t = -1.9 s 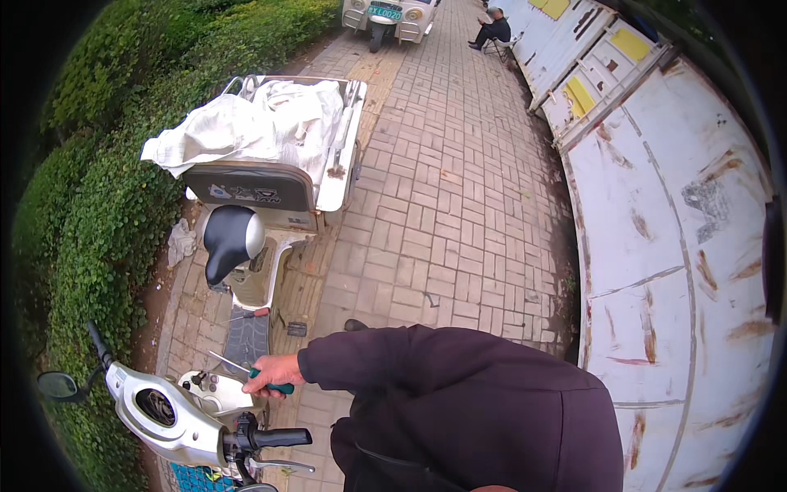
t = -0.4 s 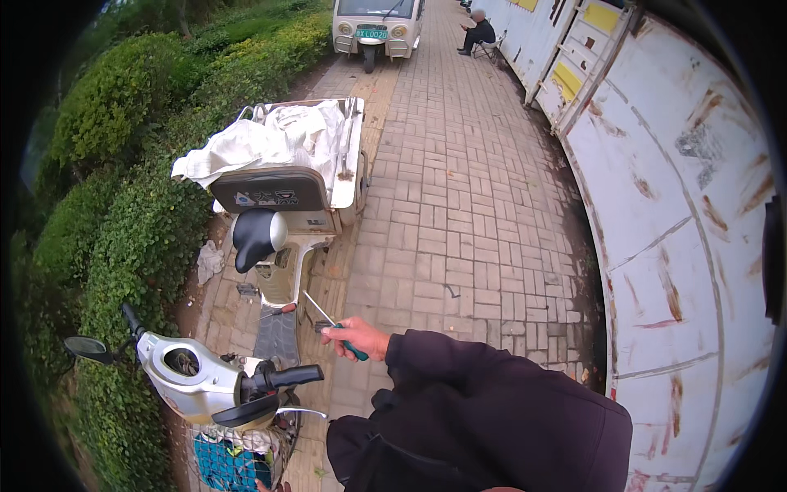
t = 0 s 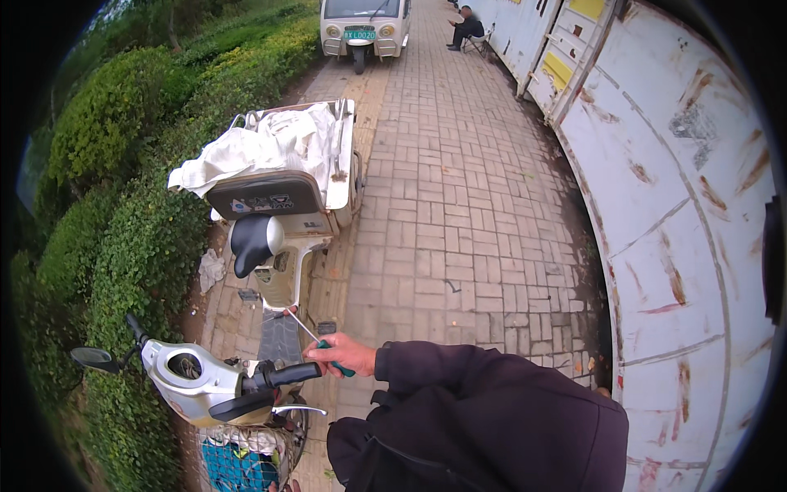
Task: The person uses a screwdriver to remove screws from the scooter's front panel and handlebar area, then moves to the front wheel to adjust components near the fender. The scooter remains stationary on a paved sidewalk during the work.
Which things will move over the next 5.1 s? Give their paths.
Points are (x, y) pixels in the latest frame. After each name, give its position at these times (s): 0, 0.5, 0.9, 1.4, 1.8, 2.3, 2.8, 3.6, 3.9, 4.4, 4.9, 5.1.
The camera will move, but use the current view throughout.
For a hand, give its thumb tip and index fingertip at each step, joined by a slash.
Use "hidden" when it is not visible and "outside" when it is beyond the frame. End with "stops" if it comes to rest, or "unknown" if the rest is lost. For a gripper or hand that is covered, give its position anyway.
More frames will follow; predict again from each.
green-handled screwdriver: (321, 343) (313, 355) (340, 371) (345, 357) (343, 360) (387, 311) (439, 319) (488, 326) (484, 317) (424, 283) (389, 251) (389, 244)
left hand: (269, 487)/(269, 482) (268, 479)/(270, 474) (281, 479)/(275, 474) (279, 481)/(272, 474) (278, 480)/(278, 474) (243, 475)/(222, 491) (244, 472)/(223, 484) (316, 437)/(335, 446) (334, 443)/(340, 439) (333, 438)/(333, 437) (360, 421)/(361, 423) (358, 407)/(364, 406)
right hand: (310, 352)/(309, 359) (305, 374)/(303, 367) (318, 360)/(318, 355) (321, 346)/(320, 341) (318, 349)/(318, 345) (375, 317)/(376, 320) (476, 327)/(483, 329) (483, 335)/(488, 337) (483, 328)/(487, 327) (424, 290)/(426, 285) (395, 254)/(396, 256) (395, 248)/(396, 249)

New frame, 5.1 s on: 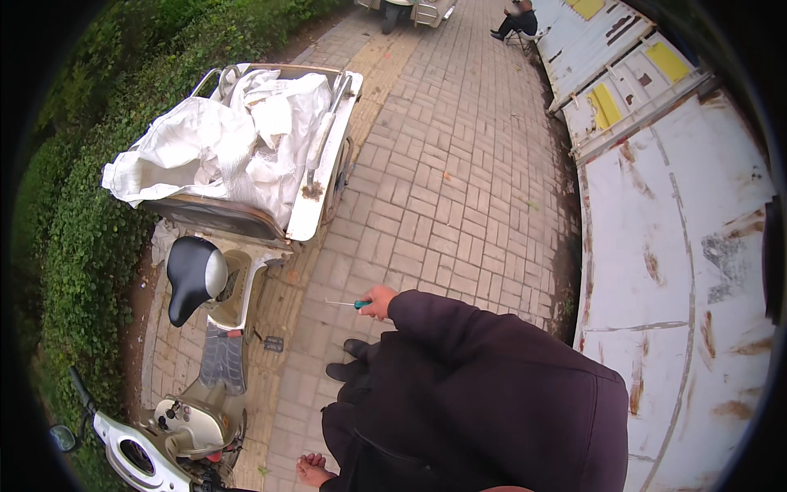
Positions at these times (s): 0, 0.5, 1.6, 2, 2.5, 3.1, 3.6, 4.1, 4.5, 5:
green-handled screwdriver: (354, 304) (293, 308) (251, 290) (228, 250) (199, 243) (135, 257) (145, 271) (131, 277) (134, 284) (140, 288)
left hand: (295, 458)/(301, 456) (309, 443)/(316, 439) (269, 413)/(270, 409) (237, 398)/(237, 395) (220, 375)/(219, 371) (244, 385)/(241, 382) (252, 369)/(247, 365) (245, 371)/(245, 371) (238, 372)/(230, 379) (238, 369)/(231, 371)
right hand: (360, 313)/(361, 310) (306, 311)/(304, 310) (260, 295)/(262, 293) (237, 256)/(242, 258) (208, 258)/(208, 251) (138, 269)/(140, 273) (143, 282)/(144, 281) (135, 288)/(136, 286) stops

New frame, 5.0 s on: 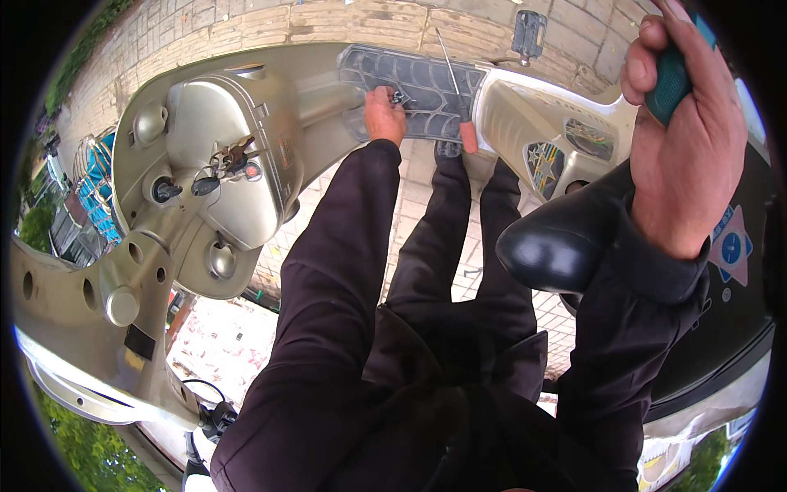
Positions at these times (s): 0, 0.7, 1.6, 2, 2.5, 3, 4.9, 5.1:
green-handled screwdriver: (682, 61) (670, 78) (667, 79) (666, 78) (665, 79) (660, 81) hidden (652, 11)
bunch of small metal screws: (397, 98) (403, 98) (401, 94) (393, 96) (372, 113) (378, 119) (395, 121) (387, 181)
left hand: (399, 105)/(392, 93) (404, 102)/(399, 95) (405, 97)/(402, 92) (399, 95)/(397, 94) (362, 113)/(361, 108) (362, 90)/(374, 107) (405, 106)/(406, 107) (404, 144)/(405, 141)

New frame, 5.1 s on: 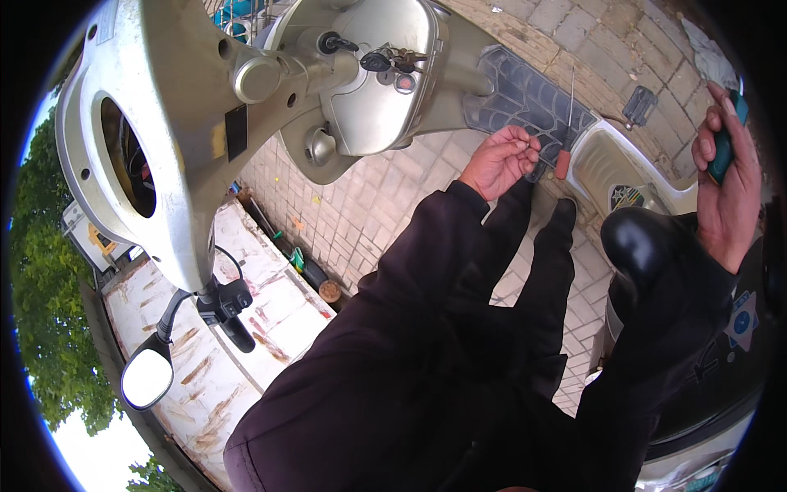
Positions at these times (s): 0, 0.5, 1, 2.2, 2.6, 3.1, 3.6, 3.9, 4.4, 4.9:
green-handled screwdriver: (733, 117) (728, 147) (596, 316) (469, 285) (456, 341) (464, 316) (471, 326) (471, 325) (473, 331) (482, 333)
bunch of small metal screws: (520, 150) (408, 297) hidden hidden hidden hidden hidden hidden (271, 240) (280, 238)
left hand: (521, 139)/(524, 137) (408, 271)/(420, 286) (358, 282)/(367, 285) (279, 258)/(285, 258) (265, 227)/(272, 227) (254, 223)/(263, 221) (255, 232)/(264, 214) (255, 228)/(259, 235) (265, 231)/(270, 230) (274, 226)/(279, 226)
right hand: (725, 109)/(703, 83) (709, 151)/(697, 143) (582, 322)/(586, 326) (456, 295)/(469, 296) (445, 342)/(454, 346) (451, 318)/(459, 320) (458, 327)/(466, 330) (459, 327)/(468, 328) (461, 331)/(467, 334) (471, 333)/(474, 335)

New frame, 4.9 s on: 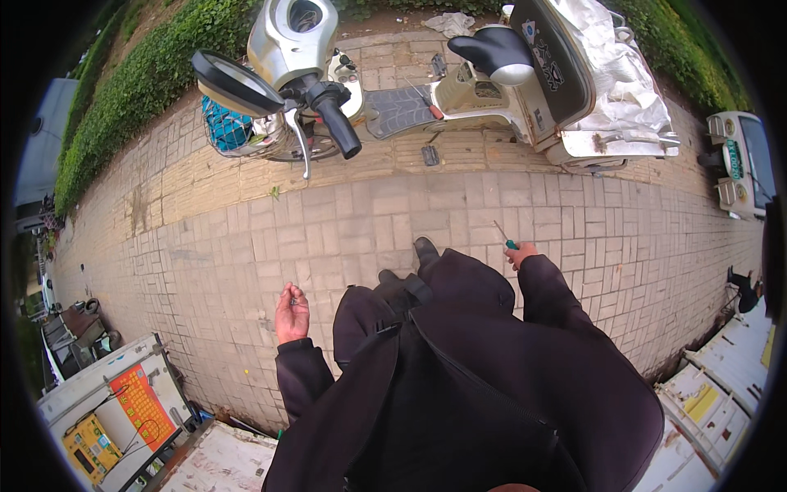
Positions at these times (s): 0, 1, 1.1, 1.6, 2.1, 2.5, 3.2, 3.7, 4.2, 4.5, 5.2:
green-handled screwdriver: (509, 242) (464, 258) (450, 249) (415, 225) (372, 259) (335, 234) (316, 257) (273, 245) (255, 224) (242, 181) (254, 152)
bunch of small metal screws: (293, 301) hidden hidden hidden hidden hidden hidden (176, 134) (184, 109) (186, 105) (193, 102)
left hand: (282, 289)/(287, 285) (249, 296)/(256, 291) (240, 295)/(245, 289) (212, 280)/(218, 277) (182, 256)/(187, 266) (168, 235)/(170, 244) (169, 155)/(165, 166) (180, 120)/(178, 126) (186, 104)/(192, 104) (195, 92)/(190, 102) (233, 80)/(221, 88)
right hand: (504, 251)/(508, 255) (461, 268)/(469, 271) (444, 258)/(453, 262) (408, 234)/(419, 237) (366, 268)/(376, 271) (330, 243)/(339, 247) (302, 254)/(306, 264) (263, 241)/(263, 249) (248, 215)/(249, 222) (234, 175)/(238, 179) (242, 153)/(245, 155)

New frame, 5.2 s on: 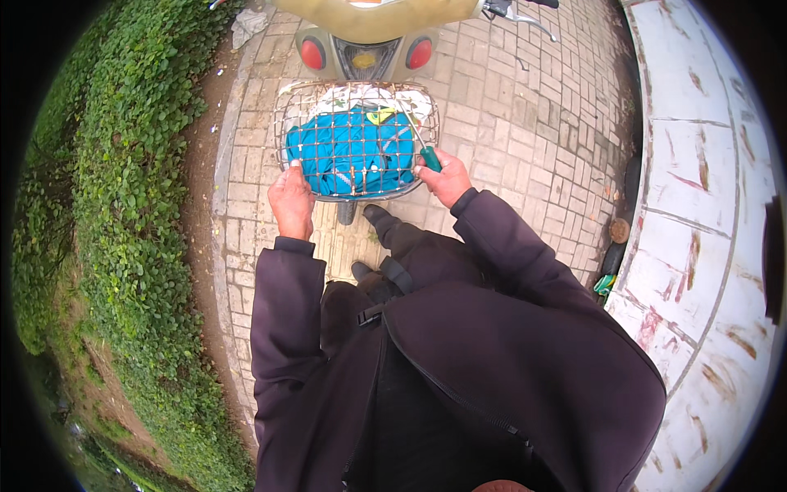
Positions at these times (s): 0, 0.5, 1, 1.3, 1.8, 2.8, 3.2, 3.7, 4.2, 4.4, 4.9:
green-handled screwdriver: (425, 149) (443, 153) (373, 211) (339, 225) (291, 225) (310, 222) (330, 226) (338, 243) (388, 210) (399, 198) (383, 231)
bunch of small metal screws: (280, 261) (284, 247) (293, 348) (287, 360) (276, 382) (286, 368) (289, 366) (292, 364) (295, 367) hidden hidden
left hand: (296, 160)/(299, 181) (268, 230)/(280, 242) (286, 349)/(282, 337) (284, 372)/(280, 362) (260, 393)/(261, 374) (277, 368)/(270, 355) (265, 362)/(277, 363) (275, 358)/(277, 348) (276, 366)/(283, 365) (277, 366)/(288, 371) (289, 363)/(302, 370)
right hand: (416, 170)/(420, 167) (434, 173)/(434, 169) (377, 229)/(379, 226) (344, 231)/(336, 244) (302, 220)/(293, 246) (314, 210)/(313, 242) (339, 201)/(330, 249) (338, 230)/(346, 255) (386, 225)/(391, 224) (394, 215)/(400, 214) (392, 242)/(390, 232)

